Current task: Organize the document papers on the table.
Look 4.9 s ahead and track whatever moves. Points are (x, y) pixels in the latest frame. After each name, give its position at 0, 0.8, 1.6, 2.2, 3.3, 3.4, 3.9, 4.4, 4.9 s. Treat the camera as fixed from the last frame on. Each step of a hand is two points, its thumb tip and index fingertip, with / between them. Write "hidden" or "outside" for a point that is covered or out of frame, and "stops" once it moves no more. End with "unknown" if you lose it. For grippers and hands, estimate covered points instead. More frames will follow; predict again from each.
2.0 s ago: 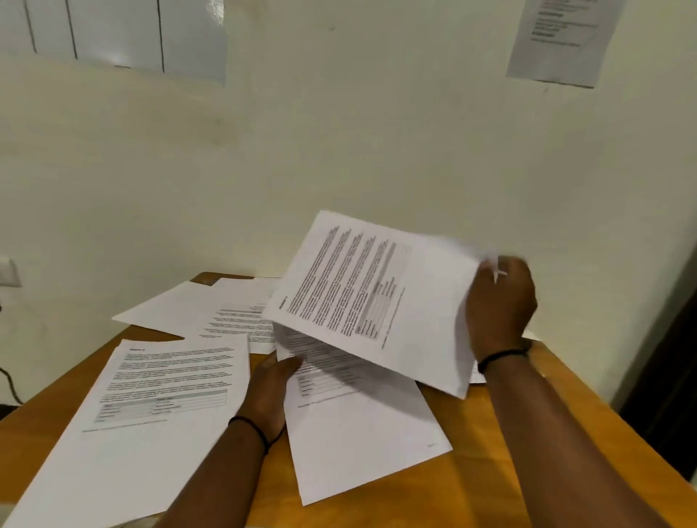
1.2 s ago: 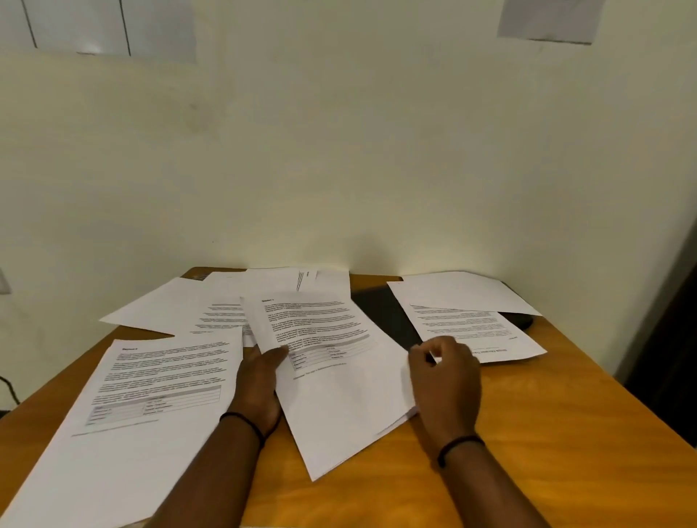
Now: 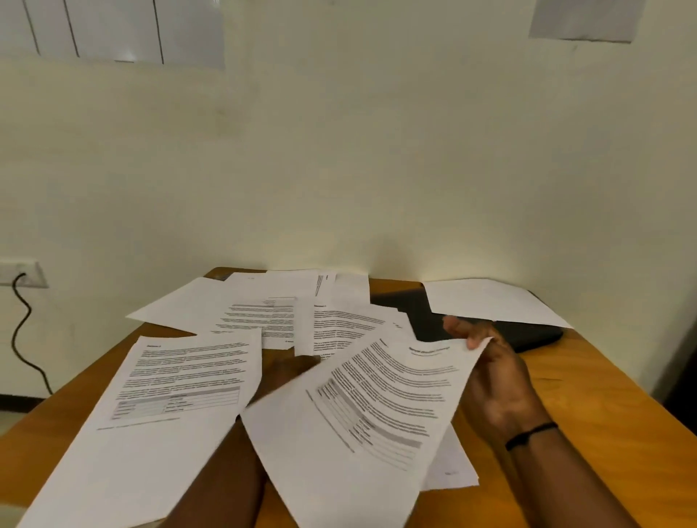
small stack of printed papers: (444, 457) (375, 416) (387, 329) (181, 414) hidden hidden hidden hidden hidden
education transcript title sheet: (365, 419) (382, 393) (392, 331) (178, 415) (169, 419) stops
bunch of loose printed sheets: (245, 307) (245, 307) (245, 307) (245, 307) (249, 305) (249, 305) (281, 292) (401, 326) (410, 327)
left hand: (321, 345)/(333, 351) (325, 356)/(329, 345) (365, 338)/(349, 322) (122, 425)/(142, 407) (275, 356)/(242, 328) (277, 358)/(246, 329) (276, 353)/(245, 326) (277, 354)/(248, 332) (354, 338)/(350, 363)
right hand: (456, 346)/(447, 330) (428, 322)/(420, 337) (431, 349)/(437, 331) (246, 388)/(259, 374) (291, 303)/(304, 308) (289, 305)/(300, 309) (321, 303)/(327, 302) (453, 337)/(459, 335) (460, 346)/(462, 346)

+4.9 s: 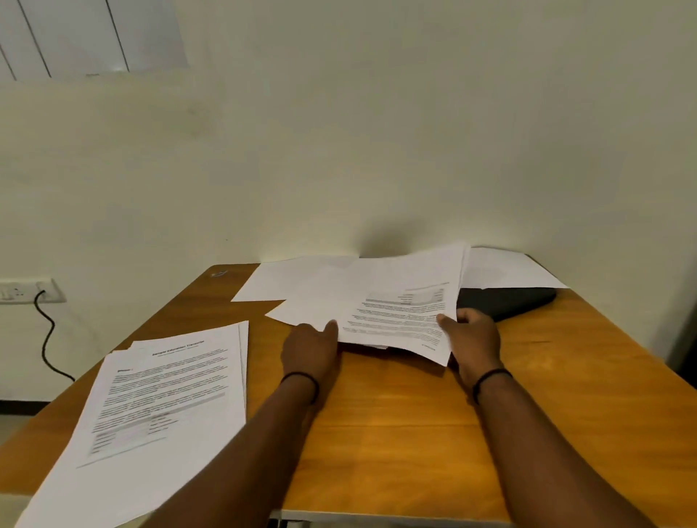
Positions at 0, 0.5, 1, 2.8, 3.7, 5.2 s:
bunch of loose printed sheets: (381, 303) (391, 307) (384, 300) (327, 326) (345, 303) (380, 328)
left hand: (331, 320)/(329, 344) (312, 315)/(312, 316) (324, 319)/(327, 313) (301, 339)/(288, 332) (274, 293)/(306, 288) (319, 308)/(332, 305)
right hand: (440, 317)/(441, 316) (461, 316)/(458, 318) (456, 311)/(451, 306) (378, 339)/(379, 318) (363, 335)/(365, 329) (465, 314)/(481, 288)

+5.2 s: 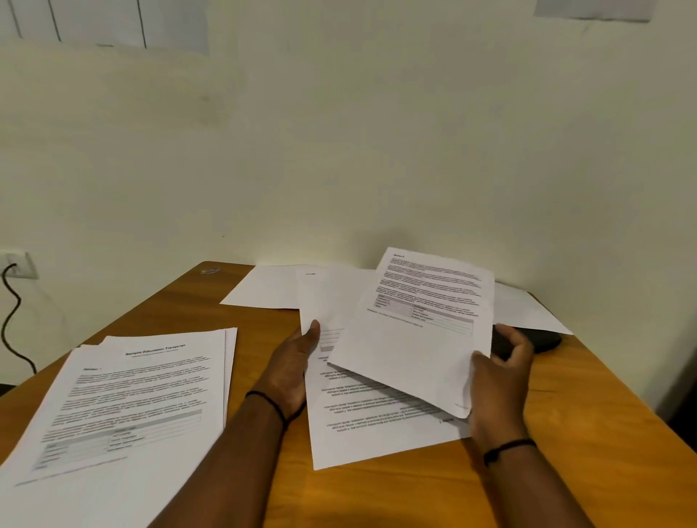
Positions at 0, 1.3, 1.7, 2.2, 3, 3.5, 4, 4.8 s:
bunch of loose printed sheets: (387, 359) (382, 367) (388, 358) (398, 370) (395, 430) (389, 432) (366, 369) (343, 336)
printed Section 5 sheet: (449, 354) (449, 354) (449, 354) (449, 354) (449, 354) (449, 354) (449, 354) (434, 367)
left hand: (320, 326)/(333, 324) (317, 327)/(330, 326) (321, 326)/(334, 328) (326, 328)/(350, 339) (322, 301)/(362, 330) (358, 371)/(370, 334) (297, 307)/(328, 325) (308, 331)/(312, 324)
right hand: (476, 353)/(494, 328) (418, 351)/(414, 340) (453, 353)/(469, 336) (500, 296)/(486, 302) (365, 313)/(359, 317) (364, 344)/(350, 299) (426, 284)/(422, 284) (458, 328)/(463, 339)

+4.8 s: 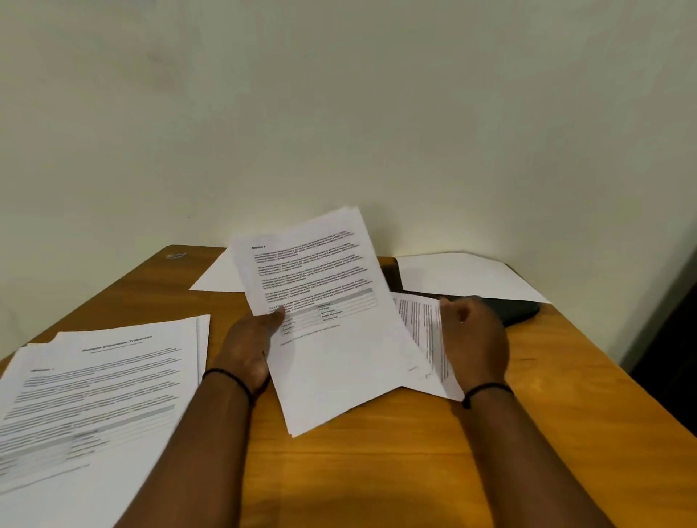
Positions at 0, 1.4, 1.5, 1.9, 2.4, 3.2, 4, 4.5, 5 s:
bunch of loose printed sheets: (325, 316) (320, 233) (319, 225) (361, 358) (344, 358) (345, 362) (342, 359) (341, 357) (360, 351)
printed Section 5 sheet: (423, 343) (395, 374) (396, 379) (363, 368) (343, 357) (345, 361) (342, 359) (342, 358) hidden
financial statement title sheet: (468, 277) (468, 277) (468, 277) (468, 277) (468, 277) (468, 277) (480, 314) (452, 264) (359, 368)
right hand: (441, 302)/(447, 312) (361, 263)/(362, 255) (358, 262)/(369, 252) (367, 259)/(385, 252) (423, 254)/(429, 240) (399, 297)/(413, 289) (422, 344)/(427, 314) (492, 247)/(486, 247) (418, 288)/(413, 293)

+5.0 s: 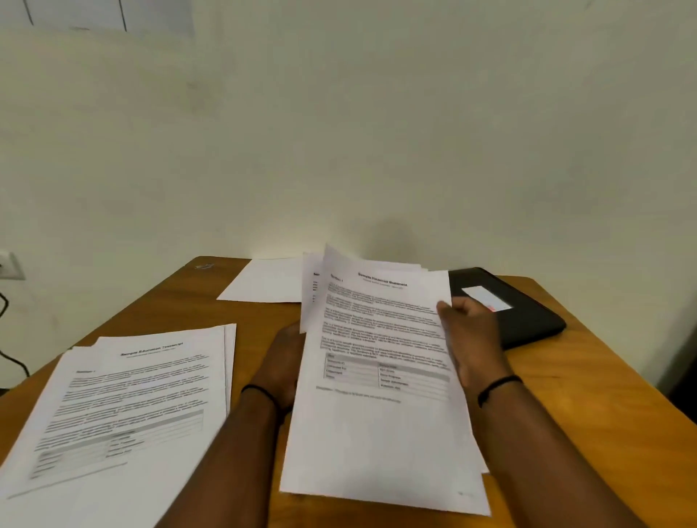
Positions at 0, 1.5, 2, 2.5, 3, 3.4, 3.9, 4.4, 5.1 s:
bunch of loose printed sheets: (381, 365) (406, 365) (403, 370) (425, 354) (431, 358) (431, 356) (439, 362) (437, 361) (383, 270)
financial statement title sheet: (381, 381) (417, 360) (416, 369) (437, 353) (442, 358) (443, 355) (457, 360) (461, 355) (394, 262)
white printed sheets: hidden (299, 279) (350, 246) (364, 324) (361, 344) (344, 346) (360, 359) (362, 369) (391, 271)
left hand: (323, 330)/(328, 341) (331, 293)/(331, 280) (292, 197)/(279, 163) (318, 308)/(279, 298) (386, 367)/(371, 332) (400, 345)/(376, 319) (413, 314)/(375, 307) (409, 324)/(365, 308) (333, 222)/(334, 216)
right hand: (440, 302)/(434, 307) (441, 334)/(440, 325) (442, 332)/(443, 322) (453, 329)/(453, 319) (467, 322)/(460, 321) (469, 321)/(460, 320) (469, 320)/(463, 316) (439, 321)/(441, 313) (436, 244)/(442, 223)

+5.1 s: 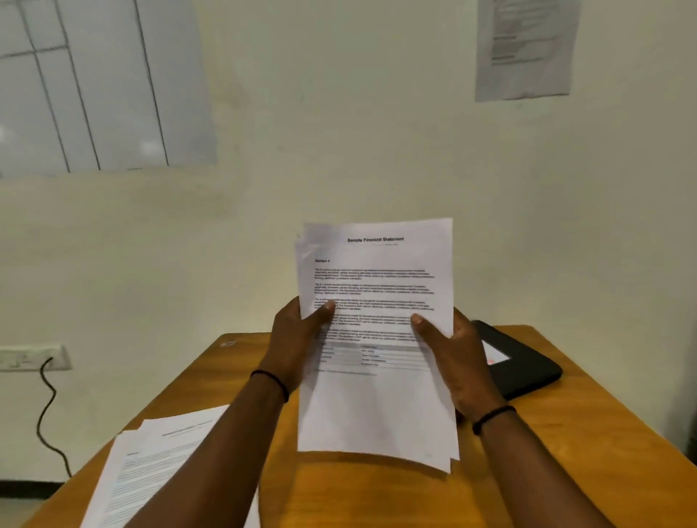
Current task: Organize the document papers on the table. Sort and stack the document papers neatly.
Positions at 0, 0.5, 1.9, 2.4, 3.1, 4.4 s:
large stack of printed papers: hidden hidden (235, 502) (232, 477) (290, 403) (276, 408)
bunch of loose printed sheets: (377, 343) (361, 397) (235, 502) (232, 477) (290, 403) (276, 408)
white printed sheets: (377, 348) (361, 397) (235, 502) (232, 477) (290, 403) (276, 408)
black zip folder: (506, 359) (506, 359) (506, 359) (506, 359) (506, 359) (436, 354)
left hand: (333, 308)/(334, 302) (319, 380)/(315, 366) (182, 472)/(171, 481) (178, 454)/(188, 417) (253, 407)/(255, 384) (244, 414)/(246, 382)
right hand: (415, 319)/(417, 302) (401, 396)/(403, 378) (278, 470)/(302, 456) (269, 437)/(305, 419) (325, 417)/(332, 395) (381, 388)/(414, 374)

